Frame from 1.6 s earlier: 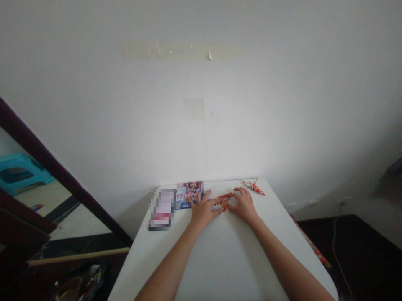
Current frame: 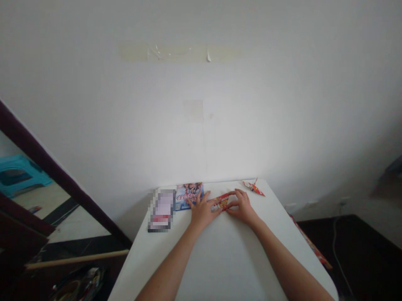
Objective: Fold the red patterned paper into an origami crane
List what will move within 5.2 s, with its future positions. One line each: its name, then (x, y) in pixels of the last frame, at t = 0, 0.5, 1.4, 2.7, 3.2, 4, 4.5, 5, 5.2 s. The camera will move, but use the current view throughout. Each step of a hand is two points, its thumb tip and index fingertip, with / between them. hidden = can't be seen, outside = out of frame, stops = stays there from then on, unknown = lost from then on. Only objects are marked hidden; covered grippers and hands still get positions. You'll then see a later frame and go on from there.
left hand: (222, 209)/(220, 201) (221, 210)/(219, 201) (221, 210)/(220, 200) (221, 208)/(221, 201) (211, 201)/(210, 191) (214, 209)/(214, 202) (216, 212)/(220, 204) (219, 212)/(219, 201) (216, 207)/(219, 201)
right hand: (228, 210)/(226, 209) (230, 200)/(228, 199) (234, 195)/(231, 191) (228, 202)/(225, 199) (231, 197)/(228, 197) (228, 203)/(225, 200) (227, 203)/(223, 197) (226, 207)/(222, 201) (225, 211)/(221, 202)

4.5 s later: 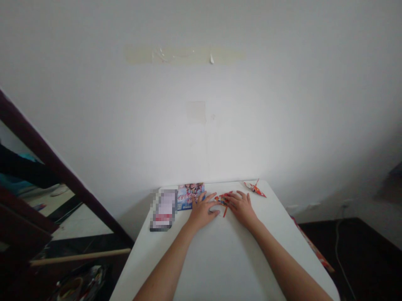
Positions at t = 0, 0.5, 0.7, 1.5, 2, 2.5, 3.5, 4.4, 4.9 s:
right hand: (228, 204)/(224, 197) (227, 207)/(223, 202) (226, 211)/(222, 202) (227, 208)/(224, 207) (230, 203)/(226, 204) (230, 201)/(227, 202) stops

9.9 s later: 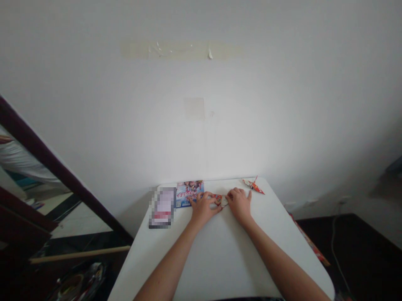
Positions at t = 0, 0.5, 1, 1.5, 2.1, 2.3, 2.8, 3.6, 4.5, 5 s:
left hand: (221, 209)/(218, 206) (221, 209)/(221, 202) (221, 209)/(221, 202) (221, 209)/(221, 202) (222, 209)/(222, 199) stops
right hand: (228, 196)/(228, 198) (228, 196)/(228, 198) (229, 197)/(228, 198) (229, 196)/(228, 198) (228, 196)/(228, 195) (229, 195)/(229, 193) (229, 201)/(226, 201) (231, 199)/(229, 198) (236, 194)/(233, 191) (236, 193)/(235, 191)

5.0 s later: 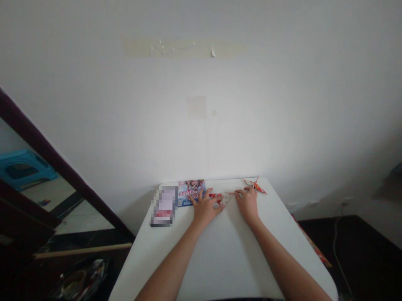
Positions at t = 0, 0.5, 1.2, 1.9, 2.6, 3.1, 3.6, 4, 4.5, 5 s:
right hand: (237, 192)/(236, 191) (236, 193)/(236, 192) (230, 203)/(232, 192) (226, 207)/(231, 194) (232, 201)/(230, 200) (227, 205)/(226, 204) (230, 198)/(228, 198) (233, 194)/(230, 192) (235, 193)/(231, 189) (233, 194)/(232, 188)

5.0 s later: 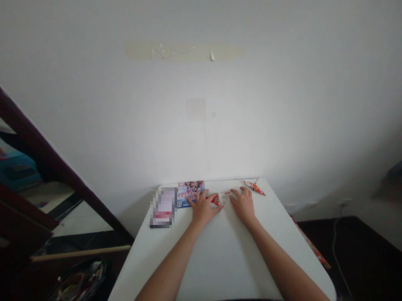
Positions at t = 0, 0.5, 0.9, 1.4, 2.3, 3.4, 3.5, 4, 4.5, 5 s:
left hand: (222, 207)/(217, 196) (221, 210)/(217, 196) (221, 213)/(220, 196) (222, 212)/(220, 194) (220, 206)/(222, 201) (222, 205)/(222, 198) (222, 205)/(222, 198) (222, 205)/(221, 198) (221, 204)/(220, 197) (213, 204)/(215, 198)
right hand: (232, 196)/(231, 189) (229, 198)/(225, 191) (229, 199)/(226, 197) (230, 199)/(228, 198) (230, 197)/(230, 197) (226, 200)/(224, 196) (225, 200)/(224, 196) (225, 200)/(223, 197) (226, 199)/(224, 196) (232, 201)/(225, 195)

